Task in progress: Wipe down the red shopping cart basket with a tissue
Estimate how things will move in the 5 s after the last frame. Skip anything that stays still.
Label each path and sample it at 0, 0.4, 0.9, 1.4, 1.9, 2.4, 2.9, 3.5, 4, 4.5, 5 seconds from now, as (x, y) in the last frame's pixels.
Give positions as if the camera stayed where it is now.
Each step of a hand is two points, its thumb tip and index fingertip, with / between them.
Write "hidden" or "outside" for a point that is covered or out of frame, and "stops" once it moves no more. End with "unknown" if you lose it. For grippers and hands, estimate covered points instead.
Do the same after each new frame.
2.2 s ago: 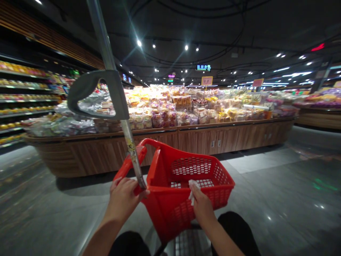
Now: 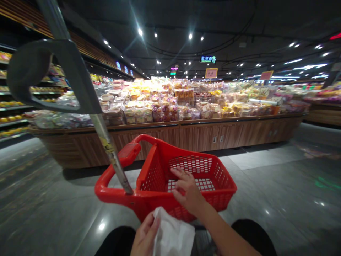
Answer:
white tissue: (172, 235) (178, 238) (188, 239) (182, 232) (182, 226) (185, 187) (171, 194) (159, 189) (161, 188) (170, 188) (178, 187)
left hand: (161, 215)/(164, 209) (158, 218)/(167, 208) (171, 222)/(165, 206) (176, 237)/(178, 229) (171, 226)/(172, 222) (129, 193)/(123, 181) (137, 188)/(134, 189) (138, 185)/(136, 186) (138, 185)/(135, 186) (136, 184)/(133, 186) (135, 184)/(130, 185)
right hand: (174, 190)/(175, 194) (178, 218)/(180, 218) (197, 209)/(192, 204) (195, 233)/(195, 233) (187, 234)/(177, 219) (192, 196)/(181, 184) (181, 209)/(167, 189) (169, 204)/(157, 183) (164, 198)/(159, 181) (177, 201)/(168, 183) (184, 199)/(175, 183)

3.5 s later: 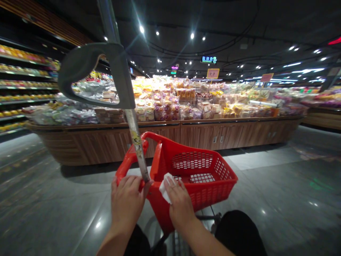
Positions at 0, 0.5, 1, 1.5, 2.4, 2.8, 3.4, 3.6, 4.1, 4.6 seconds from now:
red shopping cart: (180, 178) (179, 178) (179, 179) (178, 178) (177, 179) (178, 179) (177, 179) (177, 179) (175, 179) (169, 177)
white tissue: (166, 187) (168, 186) (176, 186) (184, 185) (190, 186) (183, 186) (198, 185) (200, 186) (203, 185) (213, 187)
left hand: (146, 182)/(144, 183) (146, 182)/(142, 184) (144, 182)/(140, 184) (143, 182)/(138, 182) (139, 181)/(133, 184) (140, 181)/(132, 183) (137, 182)/(132, 181) (134, 180)/(130, 180) (177, 196)/(179, 187) (176, 184)/(176, 184)
right hand: (176, 202)/(164, 181) (171, 196)/(166, 179) (183, 199)/(174, 181) (190, 197)/(181, 181) (196, 189)/(191, 181) (187, 190)/(182, 181) (205, 188)/(199, 181) (206, 189)/(200, 182) (208, 189)/(203, 181) (222, 194)/(211, 183)

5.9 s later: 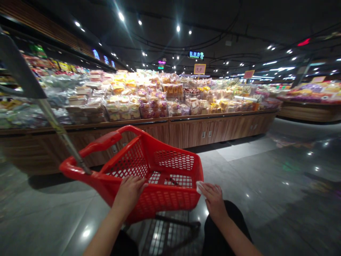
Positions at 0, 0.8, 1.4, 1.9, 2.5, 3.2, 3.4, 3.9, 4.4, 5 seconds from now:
red shopping cart: (146, 176) (142, 175) (141, 176) (141, 175) (139, 176) (138, 177) (137, 176) (137, 177) (138, 177) (140, 176)
white tissue: (200, 187) (195, 192) (195, 188) (191, 196) (191, 193) (193, 180) (187, 193) (186, 194) (195, 178) (185, 183)
left hand: (146, 183)/(147, 182) (178, 194)/(180, 192) (176, 195)/(178, 194) (175, 196)/(178, 195) (173, 204)/(174, 201) (173, 210)/(168, 206) (170, 208)/(163, 209) (166, 210)/(158, 212) (158, 206)/(153, 209) (173, 207)/(175, 209)
right hand: (210, 197)/(198, 185) (205, 202)/(194, 191) (202, 199)/(192, 191) (199, 205)/(189, 196) (200, 199)/(190, 191) (199, 187)/(190, 179) (194, 202)/(183, 196) (194, 203)/(183, 195) (201, 183)/(195, 175) (192, 192)/(183, 185)

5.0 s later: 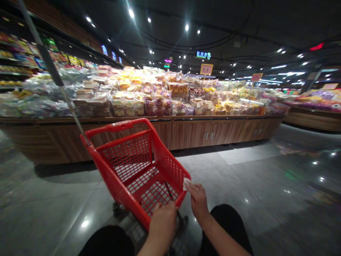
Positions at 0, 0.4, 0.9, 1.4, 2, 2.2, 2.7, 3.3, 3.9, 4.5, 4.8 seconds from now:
red shopping cart: (142, 174) (143, 175) (143, 176) (143, 176) (143, 179) (144, 179) stops
white tissue: (186, 183) (186, 186) (193, 181) (185, 183) (183, 190) (181, 186) (178, 182) (173, 194) (167, 188) (164, 191) (161, 197)
left hand: (173, 207)/(174, 210) (170, 210)/(170, 212) (165, 214)/(168, 215) (163, 216)/(166, 218) (155, 227)/(157, 230) (156, 226)/(156, 230) (148, 227)/(146, 232) (167, 218)/(166, 216) (159, 219)/(155, 224) (151, 224)/(147, 229) (148, 225)/(143, 229)
right hand: (193, 194)/(184, 185) (192, 194)/(184, 186) (201, 188)/(193, 179) (194, 191)/(184, 182) (191, 197)/(179, 186) (187, 191)/(177, 184) (183, 186)/(175, 181) (179, 204)/(169, 197) (173, 191)/(165, 189) (168, 198)/(161, 194) (165, 203)/(158, 199)

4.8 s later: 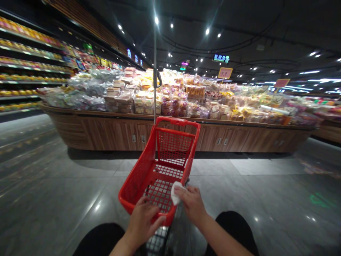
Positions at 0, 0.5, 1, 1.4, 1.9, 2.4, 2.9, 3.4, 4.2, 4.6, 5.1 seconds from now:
red shopping cart: (163, 173) (162, 172) (162, 171) (163, 170) (161, 172) (159, 173) (159, 174) (156, 173) stops
white tissue: (176, 192) (182, 174) (176, 179) (172, 183) (170, 180) (171, 178) (167, 180) (178, 168) (192, 161) (200, 157) (202, 155)
left hand: (163, 215)/(158, 218) (159, 211)/(152, 216) (170, 198)/(168, 202) (165, 200)/(163, 207) (156, 202)/(153, 208) (144, 208)/(142, 213) (149, 199)/(147, 206) (151, 191)/(149, 197) (146, 192)/(144, 196) (144, 192)/(142, 197) (142, 192)/(141, 197)
right hand: (180, 199)/(173, 193) (185, 182)/(178, 176) unknown

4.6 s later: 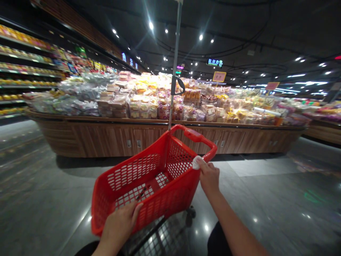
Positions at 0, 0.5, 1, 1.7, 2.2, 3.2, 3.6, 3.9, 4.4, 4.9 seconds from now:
white tissue: (197, 162) (200, 161) (169, 184) (174, 181) (197, 169) (200, 174) (203, 180) (219, 172) (221, 163) (217, 165)
left hand: (139, 204)/(137, 209) (137, 204)/(135, 209) (138, 203)/(137, 206) (165, 186)/(161, 189) (160, 188)/(156, 194) (149, 190)/(148, 195) (161, 189)/(157, 186) (181, 178)/(178, 182) (180, 180)/(178, 181) (179, 181)/(177, 182)
right hand: (200, 171)/(194, 161) (202, 168)/(198, 159) (176, 191)/(167, 181) (180, 187)/(172, 178) (204, 175)/(197, 166) (207, 184)/(198, 175) (207, 184)/(201, 181) (217, 176)/(214, 174) (224, 166)/(220, 161) (210, 162)/(209, 166)

